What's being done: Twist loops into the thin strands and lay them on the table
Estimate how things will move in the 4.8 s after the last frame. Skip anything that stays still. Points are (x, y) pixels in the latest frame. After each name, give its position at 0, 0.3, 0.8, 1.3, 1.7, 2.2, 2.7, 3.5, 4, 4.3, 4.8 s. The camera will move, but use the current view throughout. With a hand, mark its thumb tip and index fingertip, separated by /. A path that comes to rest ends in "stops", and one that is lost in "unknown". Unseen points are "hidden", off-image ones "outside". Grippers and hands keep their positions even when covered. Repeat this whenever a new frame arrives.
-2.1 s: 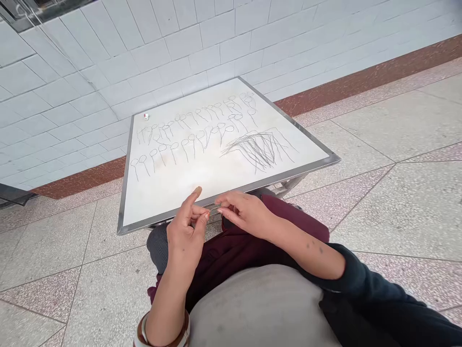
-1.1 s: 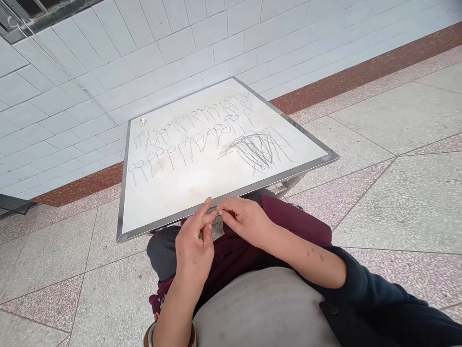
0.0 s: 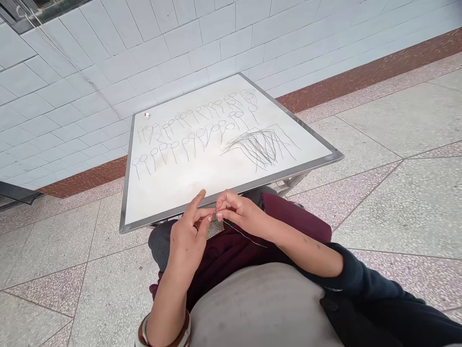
thin wire strand: (230, 226) (227, 225) (214, 217) (211, 218) (212, 215) (211, 215) (208, 216) (212, 214) (213, 213) (211, 214) (208, 213)
left hand: (210, 216)/(205, 193) (209, 213)/(202, 192) (210, 213)/(202, 192) (208, 215)/(201, 195) (208, 212)/(198, 192) (209, 212)/(201, 196) (198, 213)/(191, 197) (190, 212)/(180, 193) (185, 214)/(181, 191) (194, 213)/(189, 194) (202, 208)/(195, 191)
right hand: (218, 214)/(219, 210) (214, 214)/(217, 217) (212, 218)/(215, 224) (216, 219)/(213, 228) (217, 216)/(214, 222) (216, 215)/(213, 221) (218, 216)/(216, 223) (228, 216)/(227, 224) (228, 215)/(224, 221) (223, 218)/(218, 221) (217, 217)/(209, 217)

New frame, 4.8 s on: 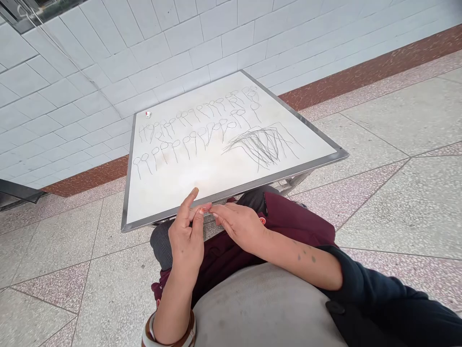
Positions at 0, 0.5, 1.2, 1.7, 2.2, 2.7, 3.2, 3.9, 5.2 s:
thin wire strand: (209, 212) (208, 213) (207, 214) (204, 214) (207, 216) (221, 177) (245, 153) (238, 149) hidden
left hand: (204, 207)/(196, 190) (204, 209)/(199, 192) (202, 209)/(194, 194) (153, 212)/(140, 197) (188, 209)/(177, 189) (188, 208)/(189, 204) (208, 215)/(210, 210) (214, 218)/(215, 215) (138, 173)/(133, 173)
right hand: (218, 216)/(211, 216) (216, 216)/(210, 217) (216, 219)/(213, 225) (235, 214)/(232, 221) (216, 221)/(211, 221) (230, 188)/(228, 192) (249, 160)/(246, 163) (241, 155)/(239, 155) (202, 173)/(199, 174)

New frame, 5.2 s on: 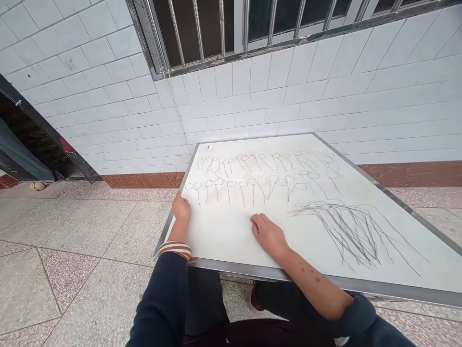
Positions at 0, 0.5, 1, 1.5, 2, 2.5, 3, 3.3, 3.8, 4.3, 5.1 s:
thin wire strand with twisted loop: (188, 192) (188, 196) (195, 200) (204, 206) (276, 255) (283, 287) (279, 337) (270, 316) outside outside (297, 334)
right hand: (256, 224)/(252, 224) (256, 225)/(253, 225) (256, 224)/(253, 224) (253, 224)/(249, 224) (280, 239)/(268, 238) (284, 274)/(265, 269) (264, 287)/(248, 272) (275, 286)/(258, 276) (282, 297)/(274, 304) (291, 335)/(287, 337) (302, 314)/(295, 315)

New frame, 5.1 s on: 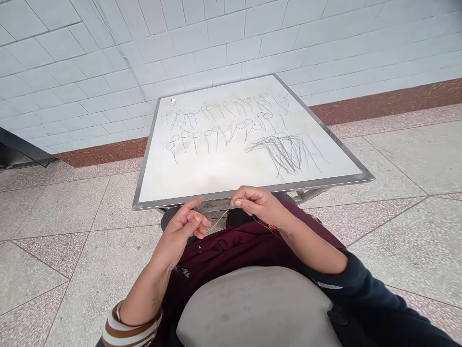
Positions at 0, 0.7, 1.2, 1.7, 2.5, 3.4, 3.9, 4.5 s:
thin wire strand with twisted loop: (227, 211) (225, 210) (222, 211) (225, 208) (234, 213) (230, 225) (225, 207) (226, 208)
left hand: (200, 216)/(202, 201) (212, 225)/(216, 197) (201, 225)/(205, 200) (199, 213)/(197, 192) (219, 209)/(214, 189) (218, 206)/(213, 186) (222, 204)/(214, 185) (225, 206)/(217, 185)
right hand: (233, 202)/(232, 207) (228, 207)/(229, 211) (225, 210)/(226, 214) (226, 206)/(227, 211) (229, 208)/(225, 212) (228, 202)/(224, 210) (230, 200)/(232, 209) (229, 205)/(229, 213)

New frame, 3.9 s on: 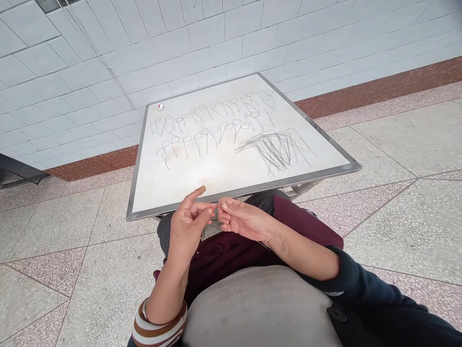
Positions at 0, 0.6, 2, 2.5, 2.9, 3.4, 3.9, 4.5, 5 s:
left hand: (213, 208)/(205, 189) (217, 210)/(207, 189) (215, 208)/(207, 192) (207, 205)/(199, 190) (208, 207)/(202, 190) (209, 203)/(201, 187) (209, 204)/(204, 189) (210, 205)/(203, 191) (205, 203)/(195, 188)
right hand: (222, 203)/(225, 212) (220, 208)/(222, 217) (218, 214)/(218, 220) (218, 219)/(217, 225) (220, 217)/(215, 223) (216, 212)/(210, 215) (218, 212)/(216, 219) (217, 214)/(214, 219) (218, 214)/(211, 217)

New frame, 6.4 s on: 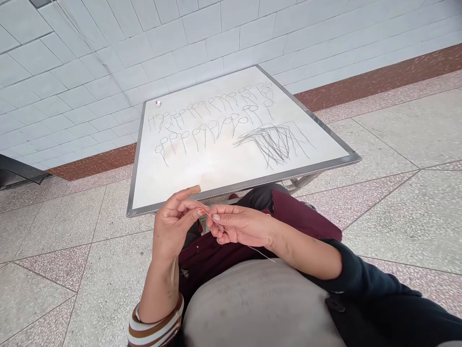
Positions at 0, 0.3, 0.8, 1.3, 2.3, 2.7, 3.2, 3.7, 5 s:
thin wire strand with twisted loop: (230, 231) (229, 232) (227, 228) (207, 212) (199, 209) (197, 208) (200, 208) (198, 206) (207, 206)
left hand: (204, 208)/(197, 189) (205, 212)/(196, 190) (196, 209)/(180, 182) (202, 208)/(191, 190) (197, 206)/(187, 191) (193, 205)/(181, 191) (200, 204)/(188, 187) (195, 205)/(179, 191) (194, 206)/(186, 191)

